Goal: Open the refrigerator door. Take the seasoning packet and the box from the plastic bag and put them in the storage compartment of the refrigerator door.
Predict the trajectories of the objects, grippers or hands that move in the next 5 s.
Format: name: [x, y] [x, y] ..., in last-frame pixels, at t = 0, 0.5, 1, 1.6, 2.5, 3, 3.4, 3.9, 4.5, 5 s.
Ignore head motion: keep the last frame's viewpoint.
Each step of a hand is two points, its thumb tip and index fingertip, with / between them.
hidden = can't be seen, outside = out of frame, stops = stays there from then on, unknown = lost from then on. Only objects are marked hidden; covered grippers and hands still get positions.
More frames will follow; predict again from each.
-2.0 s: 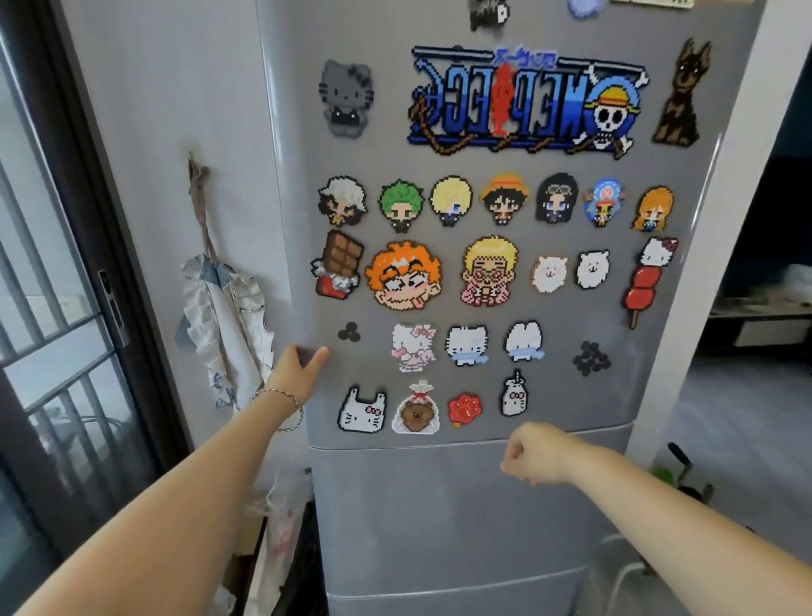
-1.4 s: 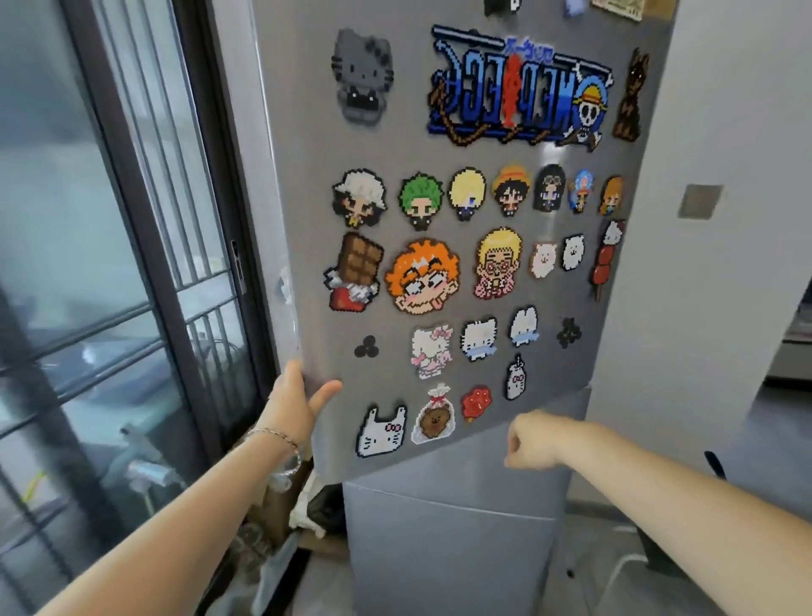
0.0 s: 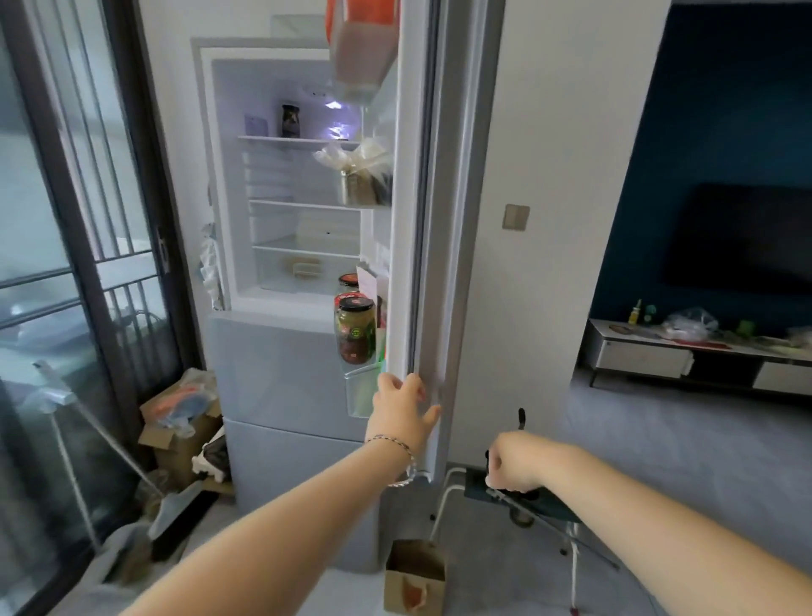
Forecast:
grey upper refrigerator door with magnets: [412, 222] [437, 226] stops
green and yellow seasoning packet: hidden hidden hidden hidden hidden hidden hidden hidden [247, 434] [348, 255]
small yellow spice box: hidden hidden hidden hidden hidden hidden hidden hidden outside [230, 346]
left hand: [433, 405]/[418, 400] outside unknown
right hand: [490, 476]/[508, 481] outside unknown

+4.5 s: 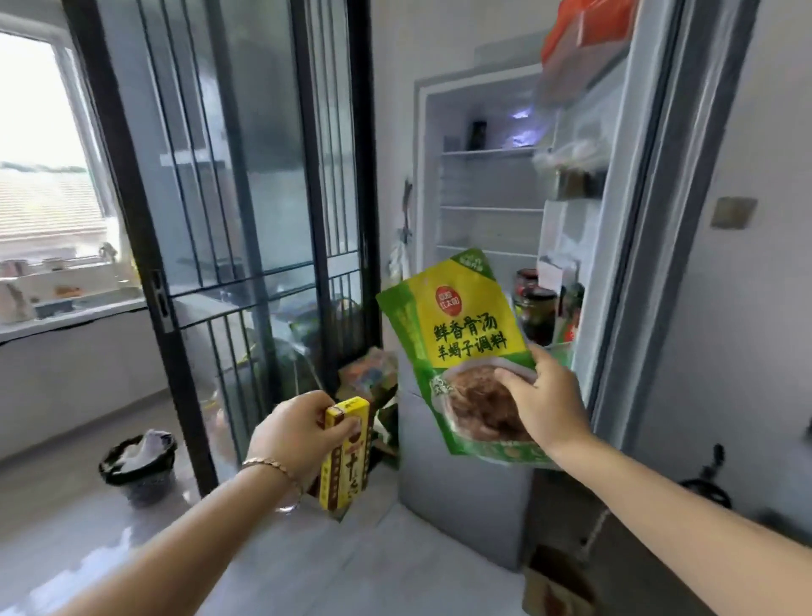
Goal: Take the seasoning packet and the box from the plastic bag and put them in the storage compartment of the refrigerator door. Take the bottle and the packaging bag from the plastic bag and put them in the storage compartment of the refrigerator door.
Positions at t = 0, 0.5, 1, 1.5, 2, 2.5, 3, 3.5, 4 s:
green and yellow seasoning packet: [469, 359] [534, 246] [555, 276] [583, 302] [591, 280] [591, 280] [591, 280] [591, 280] hidden
small yellow spice box: [345, 453] [432, 315] [489, 313] [498, 318] [527, 316] [596, 302] [604, 344] [579, 347] hidden
left hand: [369, 409]/[348, 415] [445, 308]/[436, 306] [513, 310]/[519, 308] [522, 311]/[547, 293] [549, 312]/[565, 304] [579, 342]/[586, 345] [584, 339]/[591, 344] [535, 315]/[549, 311] [368, 336]/[359, 342]
right hand: [498, 359]/[498, 347] [551, 260]/[558, 263] [571, 278]/[575, 278] [586, 315]/[603, 312] [552, 304]/[579, 294] [607, 299]/[617, 276] [625, 333]/[633, 315] [547, 314]/[559, 307] [397, 347]/[405, 348]

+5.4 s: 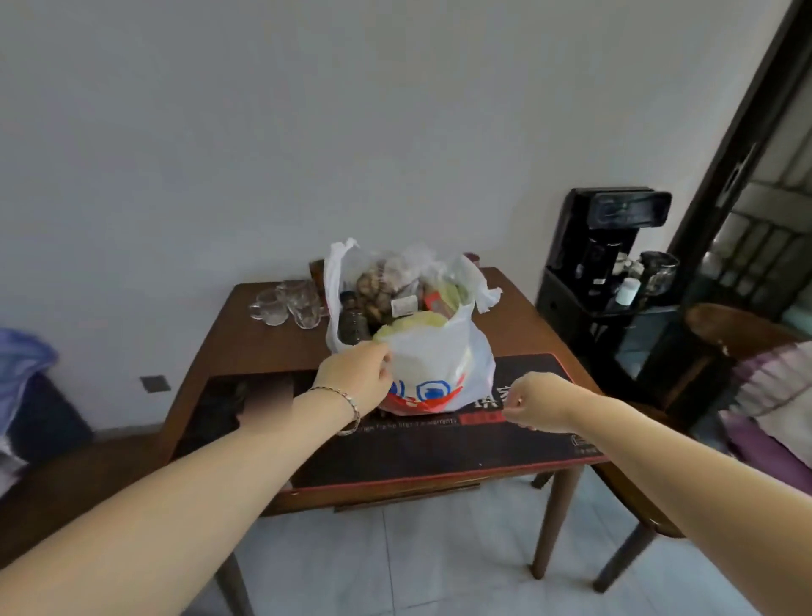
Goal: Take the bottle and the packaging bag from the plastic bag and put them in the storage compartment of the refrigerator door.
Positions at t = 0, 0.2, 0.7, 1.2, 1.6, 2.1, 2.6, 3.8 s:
dark sauce bottle with nozzle cap: [351, 321] [351, 321] [357, 344] [374, 303] [521, 259] outside hidden hidden
small red-edged packet: [435, 304] [435, 304] [430, 307] [449, 300] [584, 299] hidden hidden hidden
left hand: [386, 361]/[392, 358] [378, 318]/[381, 317] [365, 303]/[341, 287] [395, 287]/[383, 281] [536, 258]/[521, 251] unknown
right hand: [502, 411]/[508, 418] [467, 328]/[469, 332] [433, 310]/[414, 296] [444, 291]/[445, 290] [587, 291]/[596, 286] unknown

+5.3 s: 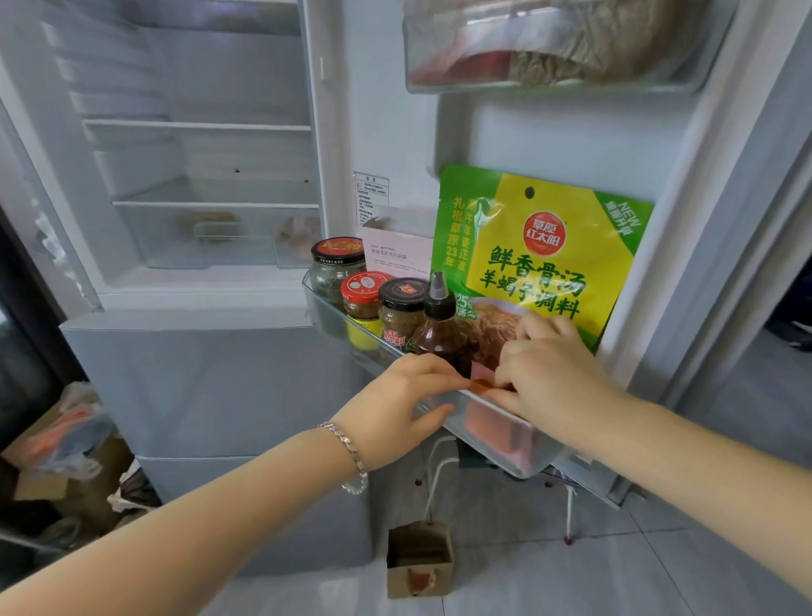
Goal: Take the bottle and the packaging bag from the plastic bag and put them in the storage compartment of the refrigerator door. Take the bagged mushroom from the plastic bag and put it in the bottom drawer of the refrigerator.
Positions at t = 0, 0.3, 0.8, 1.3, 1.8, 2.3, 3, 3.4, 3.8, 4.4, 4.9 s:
left hand: [450, 399]/[471, 376] [422, 394]/[447, 368] [71, 493]/[82, 487] unknown
right hand: [470, 387]/[487, 384] [472, 382]/[468, 370] [155, 459]/[164, 453] outside unknown

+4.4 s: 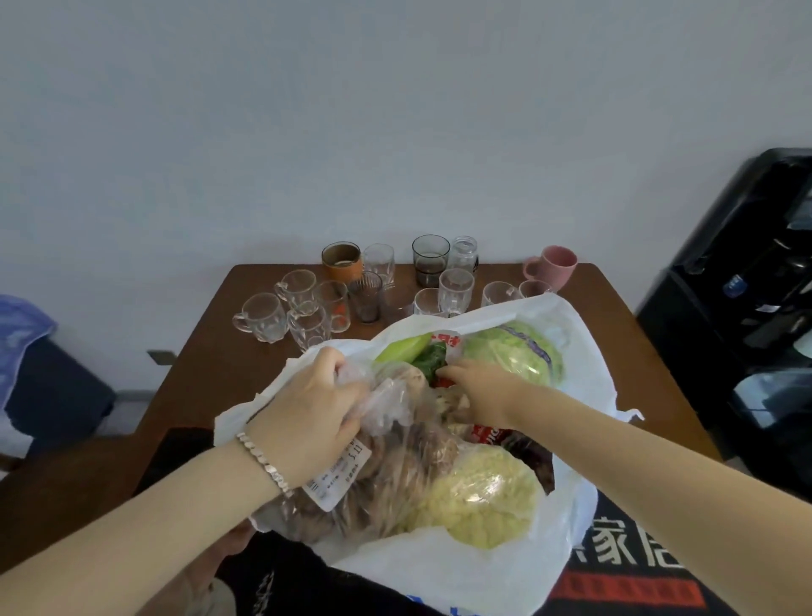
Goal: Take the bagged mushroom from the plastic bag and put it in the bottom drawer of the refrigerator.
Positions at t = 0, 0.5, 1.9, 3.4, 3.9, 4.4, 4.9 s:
left hand: [370, 399]/[355, 405] [328, 406]/[350, 403] unknown
right hand: [452, 408]/[435, 364] [441, 421]/[441, 386] unknown

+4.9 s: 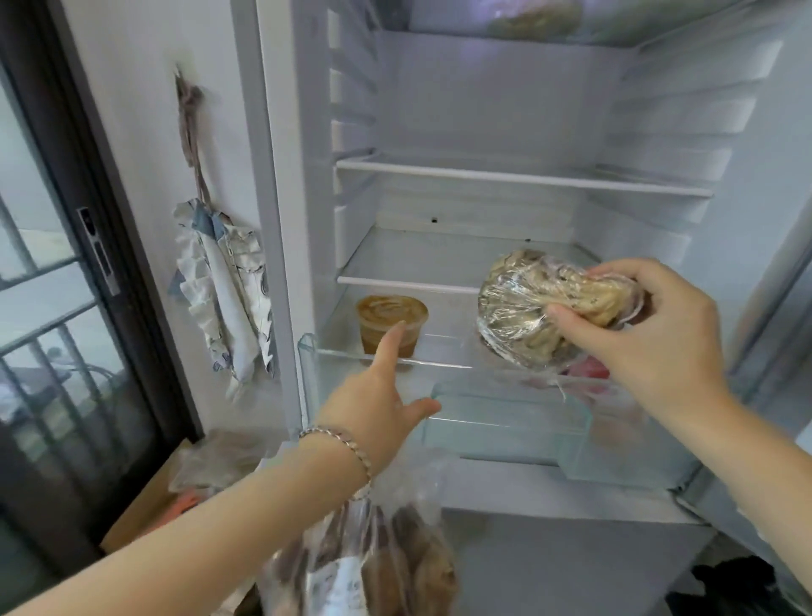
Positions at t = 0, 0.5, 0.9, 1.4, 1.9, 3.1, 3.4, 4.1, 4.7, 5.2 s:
clear bag of brown mushrooms: [362, 559] [321, 555] [337, 552] outside [645, 340] [504, 373] [474, 364] [482, 345] [492, 346] [483, 291]
plastic-wrapped beige ginger: [552, 311] [420, 355] [409, 426] [393, 419] [377, 413] [377, 413] [377, 413] [377, 413] [377, 413] hidden
clear refrigerator drawer: [495, 413] [495, 413] [495, 413] [495, 413] [495, 413] [495, 413] [495, 413] [499, 402] [502, 393] [490, 328]
left hand: [440, 388]/[406, 314] [402, 378]/[384, 389] [403, 386]/[394, 397] [482, 421]/[457, 405] [614, 285]/[553, 151] [463, 371]/[464, 345] [446, 338]/[450, 313] [445, 365]/[438, 332] [464, 327]/[462, 338] [464, 307]/[452, 316]
right hand: [544, 310]/[581, 280] [413, 340]/[439, 326] [383, 382]/[402, 405] [336, 540]/[364, 493] [613, 155]/[657, 160] [528, 353]/[492, 310] [464, 384]/[487, 407] [522, 366]/[522, 356] [526, 409]/[555, 363] [508, 348]/[526, 335]

